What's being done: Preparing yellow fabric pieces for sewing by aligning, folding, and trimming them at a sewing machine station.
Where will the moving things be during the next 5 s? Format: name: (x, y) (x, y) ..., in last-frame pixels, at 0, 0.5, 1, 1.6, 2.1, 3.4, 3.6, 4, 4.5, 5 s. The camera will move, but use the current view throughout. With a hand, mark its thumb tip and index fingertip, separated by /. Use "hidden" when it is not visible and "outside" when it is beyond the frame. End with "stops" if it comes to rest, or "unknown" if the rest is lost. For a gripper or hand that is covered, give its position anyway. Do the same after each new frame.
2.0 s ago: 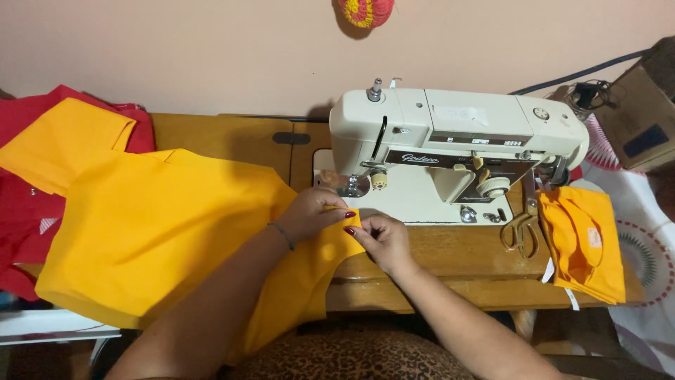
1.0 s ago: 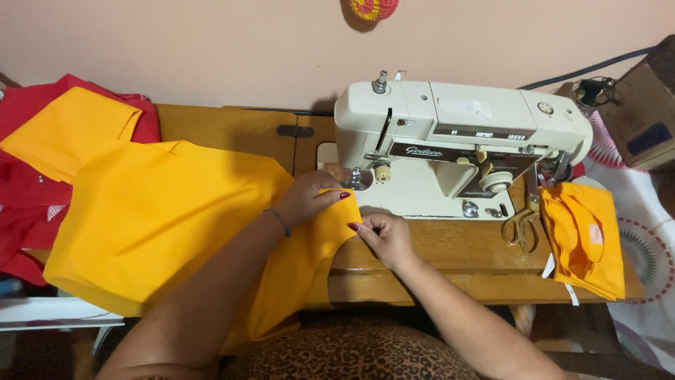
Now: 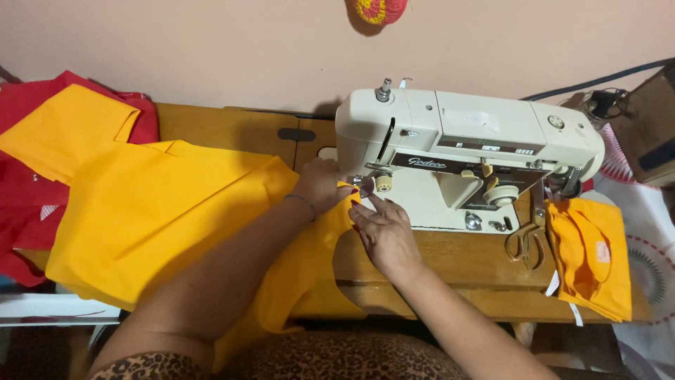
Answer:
left hand: (355, 189)/(341, 182) (353, 228)/(352, 197) (347, 228)/(352, 196) (344, 227)/(352, 197) (343, 227)/(351, 196) (344, 230)/(354, 201) (343, 230)/(352, 201) (342, 226)/(354, 199) (340, 220)/(349, 213) (339, 215)/(344, 212)
right hand: (357, 225)/(349, 212) (358, 226)/(350, 214) (360, 230)/(351, 214) (373, 187)/(381, 184) (372, 182)/(383, 185) (377, 185)/(387, 193) (377, 180)/(384, 182) (392, 191)/(397, 181) (375, 222)/(352, 208) (375, 219)/(354, 210)

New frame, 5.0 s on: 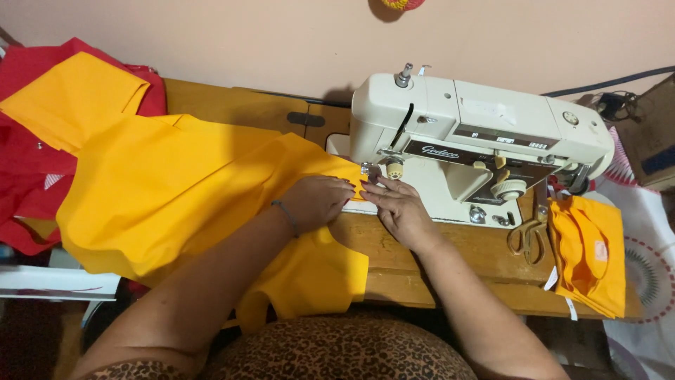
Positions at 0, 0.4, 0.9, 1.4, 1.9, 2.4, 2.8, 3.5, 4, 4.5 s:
large yellow fabric bodice piece: (204, 195) (204, 195) (205, 196) (202, 195) (204, 188) (210, 203) (216, 213) (231, 217) stops
left hand: (347, 200)/(351, 197) (345, 201)/(351, 199) (344, 208)/(351, 203) (340, 210)/(357, 199) (329, 212)/(340, 174) (299, 238)/(304, 208) (335, 306)/(338, 283) (362, 277)/(360, 271) (362, 283)/(359, 278) (370, 290)/(375, 275)
right hand: (383, 206)/(363, 195) (383, 203)/(362, 192) (382, 206)/(361, 197) (381, 206)/(361, 198) (383, 206)/(364, 199) (381, 210)/(366, 203) (367, 296)/(381, 282) (377, 289)/(379, 286) (381, 296)/(379, 266) (381, 293)/(379, 262)

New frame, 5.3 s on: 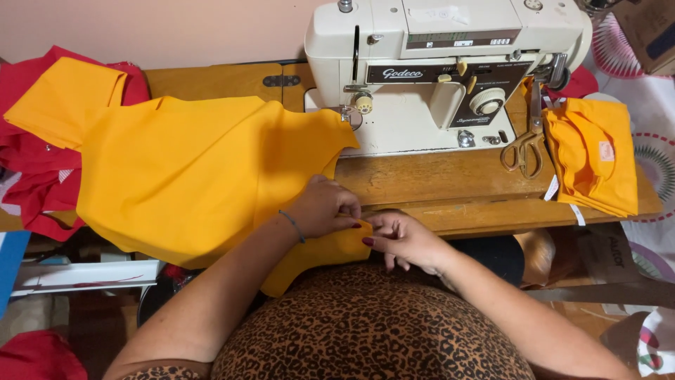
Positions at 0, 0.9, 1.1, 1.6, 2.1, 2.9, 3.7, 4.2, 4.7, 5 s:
large yellow fabric bodice piece: (218, 177) (218, 177) (214, 178) (219, 185) (222, 193) (208, 179) (206, 190) (196, 186) stops
left hand: (354, 224)/(353, 219) (327, 189)/(329, 162) (286, 174)/(278, 144) (213, 148)/(186, 148) (177, 153)/(181, 148) (337, 121)/(323, 115) (333, 143)/(335, 139) (330, 150)/(331, 145) (325, 152)/(328, 148) (324, 149)/(328, 147)
right hand: (369, 241)/(366, 222) (366, 232)/(367, 235) (369, 235)/(369, 236) (369, 236)/(376, 247) (370, 237)/(376, 248) (389, 105)/(389, 99) (594, 21)/(588, 3) (355, 137)/(340, 128) (345, 137)/(342, 135) (339, 143)/(356, 145)

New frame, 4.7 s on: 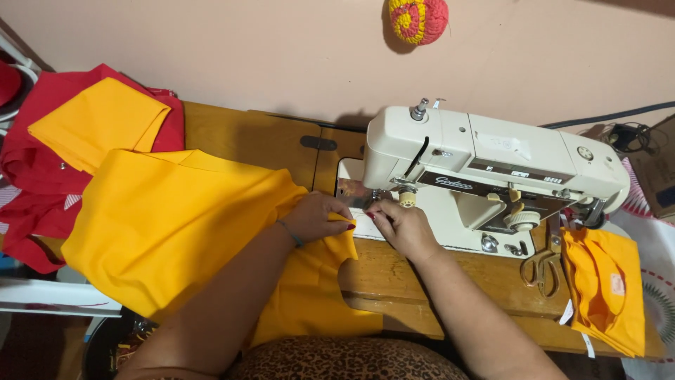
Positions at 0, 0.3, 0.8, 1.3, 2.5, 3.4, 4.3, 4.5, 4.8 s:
large yellow fabric bodice piece: (211, 235) (209, 236) (208, 235) (199, 241) (214, 237) stops
left hand: (351, 227)/(354, 223) (349, 222)/(352, 221) (330, 224)/(332, 221) (326, 250)/(329, 249) (370, 212)/(372, 207) (366, 207)/(367, 206) (371, 215)/(375, 214) (371, 216)/(374, 215) (371, 219)/(377, 208)
right hand: (371, 215)/(368, 212) (365, 219)/(380, 225) (385, 208)/(392, 218) (415, 233)/(416, 224) (370, 257)/(375, 223) (403, 191)/(406, 193) (402, 327)/(388, 322) (391, 276)/(397, 272) (372, 237)/(373, 241)

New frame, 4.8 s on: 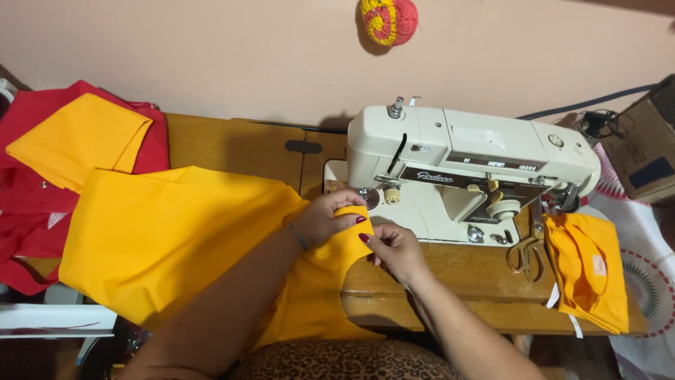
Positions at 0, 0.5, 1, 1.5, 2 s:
left hand: (358, 217)/(364, 206) (356, 223)/(360, 204) (358, 226)/(358, 216) (351, 219)/(347, 218) (352, 212)/(349, 216)

